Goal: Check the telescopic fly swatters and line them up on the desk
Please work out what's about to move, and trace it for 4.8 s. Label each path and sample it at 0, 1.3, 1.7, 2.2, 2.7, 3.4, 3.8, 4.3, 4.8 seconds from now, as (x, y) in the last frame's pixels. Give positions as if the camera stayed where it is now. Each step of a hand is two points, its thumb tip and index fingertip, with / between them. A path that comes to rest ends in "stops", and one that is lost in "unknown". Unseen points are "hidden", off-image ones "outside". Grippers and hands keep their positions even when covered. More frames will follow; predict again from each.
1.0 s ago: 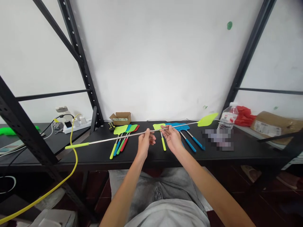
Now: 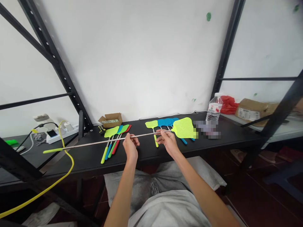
lime-yellow telescopic fly swatter: (125, 138) (129, 138) (129, 138) (126, 140) (125, 140) (155, 137) (163, 136) (163, 136) (153, 138)
left hand: (130, 133)/(134, 136) (132, 133)/(139, 138) (136, 133)/(143, 139) (135, 134)/(141, 143) (138, 133)/(144, 145) (124, 137)/(131, 146) (127, 138)/(130, 146) (126, 140)/(127, 148) (126, 140)/(128, 148)
right hand: (161, 130)/(157, 132) (170, 129)/(164, 132) (166, 129)/(160, 128) (174, 129)/(169, 128) (173, 129)/(168, 130) (198, 125)/(193, 126) (205, 126)/(198, 126) (205, 124)/(197, 127) (191, 127)/(184, 129)

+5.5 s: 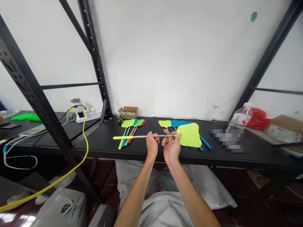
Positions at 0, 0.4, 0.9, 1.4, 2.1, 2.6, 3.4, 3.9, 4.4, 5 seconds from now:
lime-yellow telescopic fly swatter: (159, 136) (184, 131) (195, 133) (193, 132) (178, 124) (163, 126) (162, 128) (161, 130) (165, 127) (164, 129)
lime-yellow telescopic fly swatter: (167, 129) (167, 129) (167, 129) (167, 129) (167, 129) (167, 129) (168, 129) (166, 131) (174, 129) (175, 129)
right hand: (181, 133)/(173, 134) (208, 127)/(200, 129) (223, 127)/(212, 130) (215, 127)/(204, 130) (171, 127)/(167, 130) (165, 127)/(166, 135) (173, 138)/(170, 133) (169, 139)/(169, 134) (173, 138)/(172, 139) (171, 136)/(172, 133)

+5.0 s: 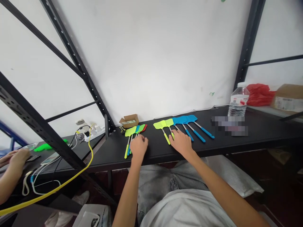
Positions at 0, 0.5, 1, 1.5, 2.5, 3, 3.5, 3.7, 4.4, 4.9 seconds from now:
red telescopic fly swatter: (141, 132) (139, 135) (159, 126) (165, 129) (171, 127) (169, 121) (166, 123) (168, 126) (174, 125) (167, 129)
left hand: (146, 139)/(144, 140) (138, 140)/(135, 142) (157, 136)/(155, 140) (164, 140)/(164, 140) (164, 138)/(163, 146) (162, 136)/(162, 142) (162, 136)/(162, 144) (163, 139)/(161, 147) (146, 151)/(142, 158) (137, 158)/(133, 163)
right hand: (171, 135)/(172, 132) (172, 135)/(172, 134) (175, 129)/(172, 129) (165, 126)/(162, 129) (175, 114)/(175, 119) (169, 119)/(166, 123) (162, 126)/(162, 131) (167, 121)/(167, 126) (194, 107)/(192, 109) (192, 109)/(189, 111)

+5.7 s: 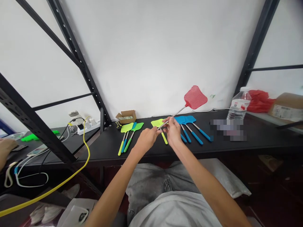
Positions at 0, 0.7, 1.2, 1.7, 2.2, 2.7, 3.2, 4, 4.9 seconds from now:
red telescopic fly swatter: (171, 117) (167, 127) (151, 127) (155, 130) stops
green telescopic fly swatter: (132, 136) (132, 136) (132, 136) (132, 136) (137, 135) (167, 131) (173, 132) (173, 123) (162, 131)
left hand: (160, 132)/(157, 135) (152, 143)/(149, 150) (151, 135)/(150, 128) (154, 138)/(152, 131) (134, 138)/(132, 141) (167, 139)/(165, 136) (169, 140)/(168, 149) (158, 139)/(158, 144) (125, 146)/(125, 146)
right hand: (171, 116)/(167, 121) (186, 110)/(184, 111) (169, 125)/(168, 124) (171, 130)/(168, 129) (173, 130)/(169, 129) (168, 124)/(165, 126) (185, 112)/(184, 115) (165, 126)/(162, 131) (191, 117)/(188, 119)

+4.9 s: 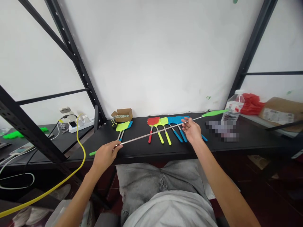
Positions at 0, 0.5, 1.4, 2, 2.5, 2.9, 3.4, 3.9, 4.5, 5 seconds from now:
green telescopic fly swatter: (160, 131) (133, 138) (155, 136) (168, 130) (169, 128) (167, 129) (145, 125) (145, 128) (145, 130) (145, 130)
blue telescopic fly swatter: (123, 134) (123, 134) (123, 134) (123, 134) (123, 134) (123, 134) (123, 134) (123, 134) (126, 133) (158, 129)
left hand: (121, 146)/(121, 145) (120, 144)/(121, 142) (141, 143)/(141, 142) (154, 141)/(153, 140) (150, 145)/(148, 151) (159, 139)/(157, 146) (143, 133)/(143, 125) (146, 134)/(145, 132) (125, 137)/(121, 140) (155, 137)/(153, 136)
right hand: (189, 117)/(185, 119) (168, 125)/(163, 129) (183, 122)/(177, 127) (180, 118)/(176, 122) (191, 110)/(184, 112) (177, 115)/(171, 116) (168, 128)/(164, 126) (170, 130)/(165, 130) (169, 131)/(165, 130) (162, 123)/(158, 126)

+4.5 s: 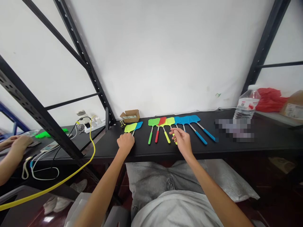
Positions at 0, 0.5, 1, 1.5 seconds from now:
blue telescopic fly swatter: (134, 132) (162, 129) (169, 134) (161, 140)
left hand: (132, 137)/(129, 139) (160, 137)/(159, 135) (165, 143)/(166, 152) (145, 164)/(139, 173)
right hand: (174, 131)/(171, 130) (167, 123)/(163, 126) (178, 110)/(178, 114) (187, 109)/(185, 111)

